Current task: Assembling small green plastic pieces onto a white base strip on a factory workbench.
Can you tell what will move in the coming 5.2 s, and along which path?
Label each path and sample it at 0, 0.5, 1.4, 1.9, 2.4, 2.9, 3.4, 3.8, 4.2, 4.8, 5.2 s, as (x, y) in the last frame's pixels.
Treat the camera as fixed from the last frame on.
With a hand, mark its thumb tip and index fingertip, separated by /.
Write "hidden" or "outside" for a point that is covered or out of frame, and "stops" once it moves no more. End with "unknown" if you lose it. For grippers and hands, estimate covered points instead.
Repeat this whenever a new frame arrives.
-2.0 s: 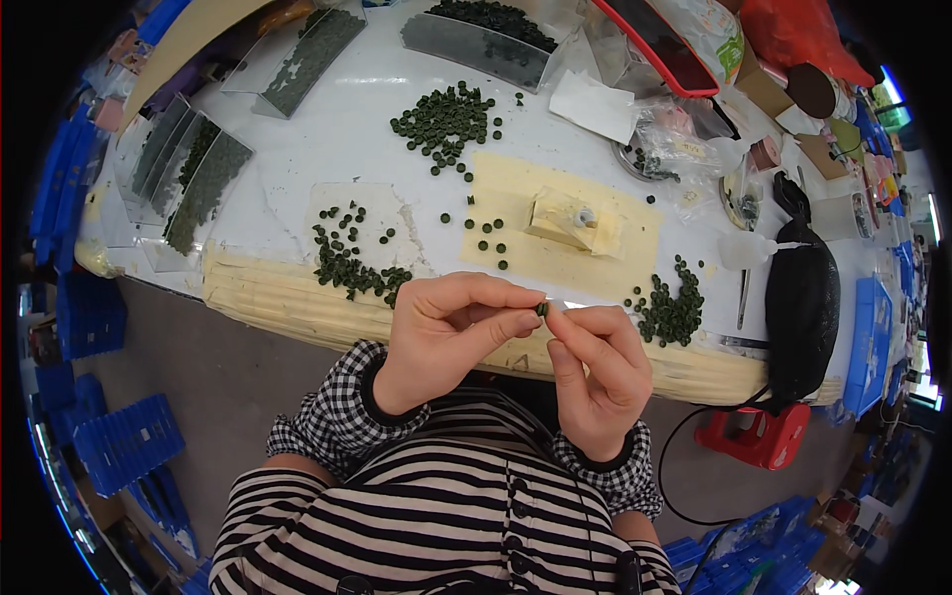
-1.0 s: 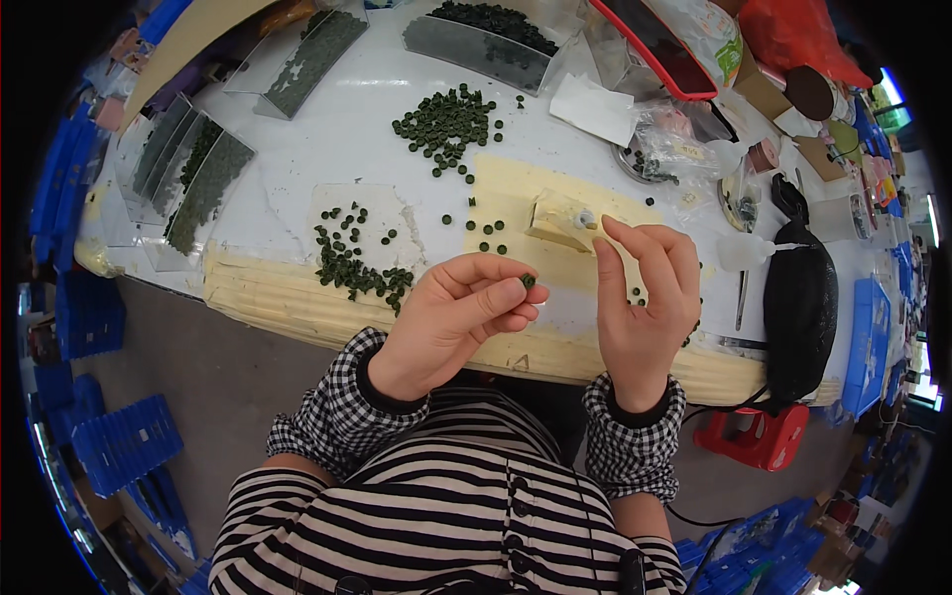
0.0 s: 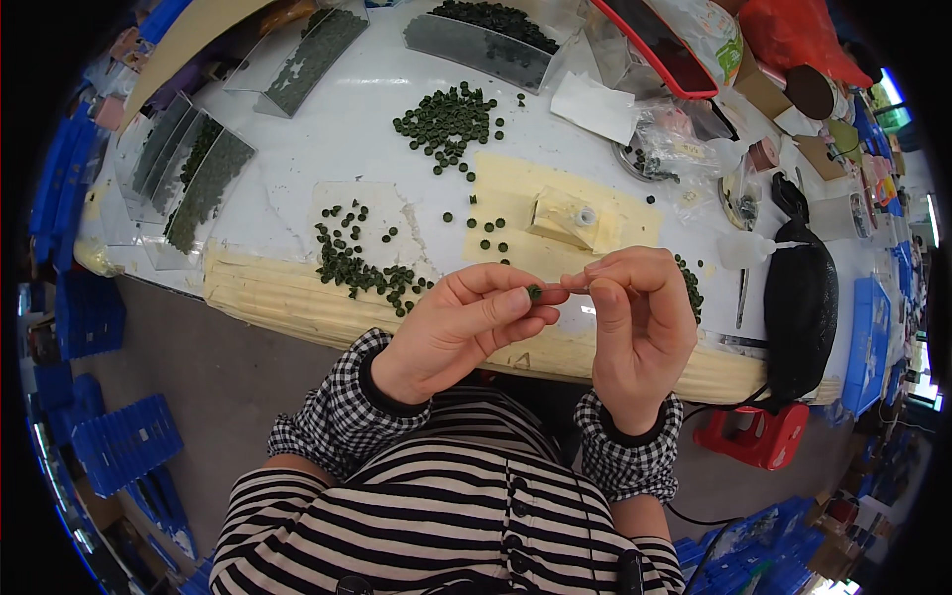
small green plastic wheel assembly: (534, 292) (526, 282) (531, 294) (532, 298) (532, 296) (537, 305) (531, 313) (517, 289) (493, 272) stops
glue applicator needle: (580, 290) (593, 217) stops
small green plastic disc with peg: hidden hidden hidden hidden hidden hidden hidden hidden hidden (507, 308) (531, 305)
small green plastic disc: hidden hidden hidden hidden hidden hidden hidden (605, 321) (593, 319) (574, 315) (575, 318)
left hand: (509, 291)/(535, 281) (512, 296)/(521, 268) (515, 308)/(527, 284) (514, 310)/(529, 285) (514, 309)/(528, 283) (526, 314)/(535, 287) (524, 316)/(530, 297) (504, 296)/(514, 278) (452, 293)/(450, 271) (505, 320)/(509, 300) (522, 313)/(541, 293)
right hand: (589, 282)/(598, 274) (599, 222)/(615, 222) (535, 329)/(539, 292) (537, 331)/(542, 294) (539, 329)/(541, 291) (544, 328)/(550, 291) (581, 324)/(590, 292) (623, 319)/(630, 308) (609, 321)/(619, 316) (573, 327)/(576, 304) (570, 332)/(573, 304)

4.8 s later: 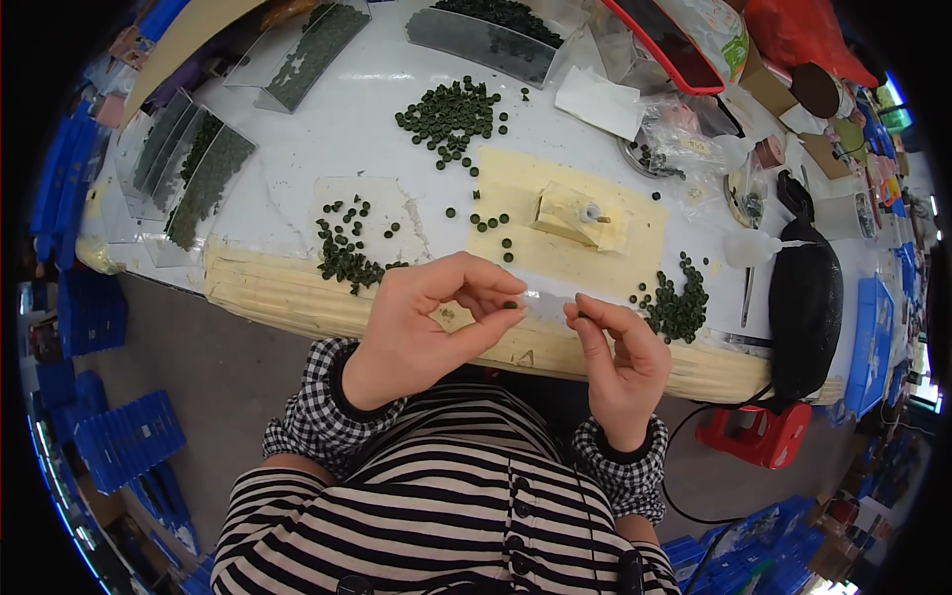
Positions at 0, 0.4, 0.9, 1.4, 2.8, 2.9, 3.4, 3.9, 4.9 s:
small green plastic disc with peg: (510, 305) (535, 302) (540, 309) (544, 308) (556, 317) stops
small green plastic disc: (579, 312) (580, 316) (581, 320) (576, 317) (562, 317) stops
left hand: (508, 317)/(513, 297) (525, 310)/(545, 290) (522, 318)/(541, 293) (528, 324)/(544, 299) (536, 333)/(550, 311) (534, 326)/(549, 306) stops
right hand: (578, 324)/(580, 301) (575, 330)/(578, 301) (577, 336)/(583, 305) (567, 332)/(575, 303) (566, 327)/(573, 314) (564, 331)/(570, 315) (562, 342)/(564, 314) (557, 342)/(559, 311) (555, 345)/(557, 314)

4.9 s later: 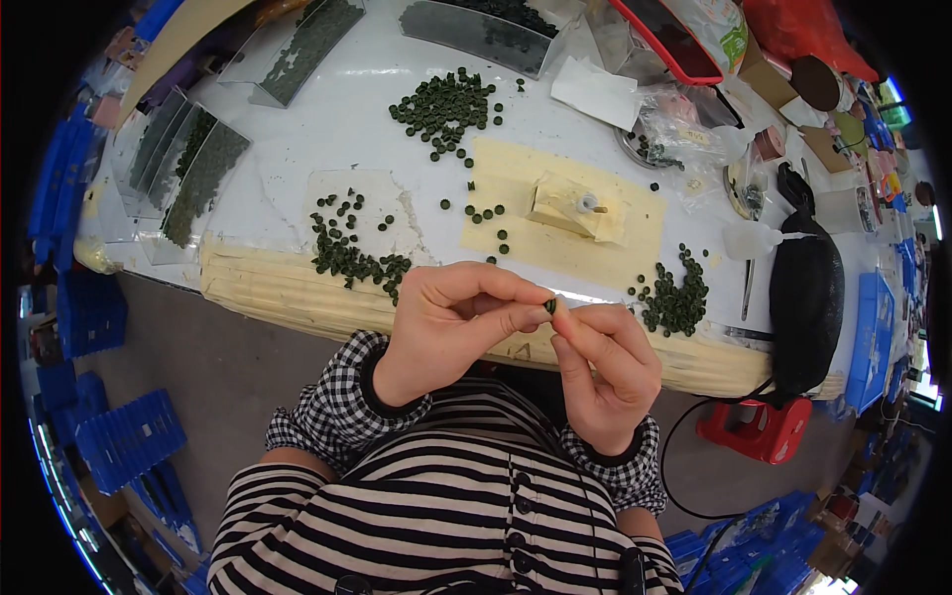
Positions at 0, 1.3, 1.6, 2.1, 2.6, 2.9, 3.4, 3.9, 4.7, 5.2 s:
glue applicator needle: (598, 208) (585, 285) (579, 285) (603, 198) stops
small green plastic disc with peg: (547, 306) (536, 287) (536, 287) (528, 274) (532, 278) (530, 282) (535, 284) (533, 292) (531, 322) (524, 296)
small green plastic disc: (552, 305) (538, 287) (539, 287) (531, 274) (535, 276) (533, 280) (537, 283) (536, 292) (531, 321) (526, 296)
left hand: (528, 315)/(542, 293) (509, 293)/(532, 275) (509, 293)/(532, 274) (511, 290)/(522, 260) (513, 292)/(524, 267) (513, 295)/(527, 271) (517, 296)/(531, 272) (521, 304)/(531, 273) (526, 332)/(530, 309) (508, 309)/(530, 280)
right hand: (551, 337)/(553, 306) (607, 281)/(603, 271) (598, 282)/(599, 272) (616, 201)/(629, 198) (541, 316)/(541, 277) (539, 318)/(538, 276) (542, 322)/(544, 277) (541, 323)/(546, 276) (561, 320)/(573, 274) (639, 293)/(652, 272)

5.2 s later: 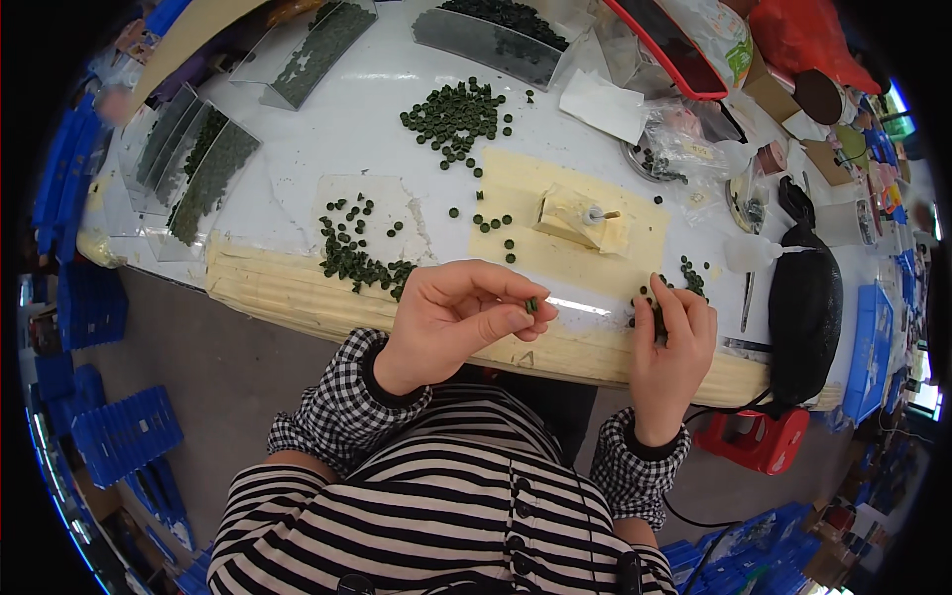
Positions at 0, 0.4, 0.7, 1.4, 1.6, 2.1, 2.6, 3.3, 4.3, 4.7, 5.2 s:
small green plastic disc with peg: (531, 305) (534, 309) (536, 314) (532, 300) (544, 311) (552, 322) (550, 323) (556, 324) (499, 281) hidden hidden
small green plastic disc: (533, 305) (537, 309) (539, 314) (535, 300) (547, 311) (555, 322) (553, 322) (559, 324) (500, 281) hidden hidden
left hand: (515, 318)/(536, 289) (516, 318)/(539, 293) (520, 322)/(543, 297) (518, 314)/(539, 288) (532, 322)/(552, 295) (535, 333)/(549, 308) (535, 333)/(551, 312) unknown
right hand: (642, 304)/(655, 283) (607, 312)/(613, 294) (608, 312)/(614, 291) (650, 330)/(660, 311) (568, 353)/(577, 321) (548, 359)/(559, 321) (548, 359)/(554, 323) (557, 355)/(562, 318) (622, 325)/(635, 302) (623, 320)/(630, 315) (619, 316)/(629, 316)

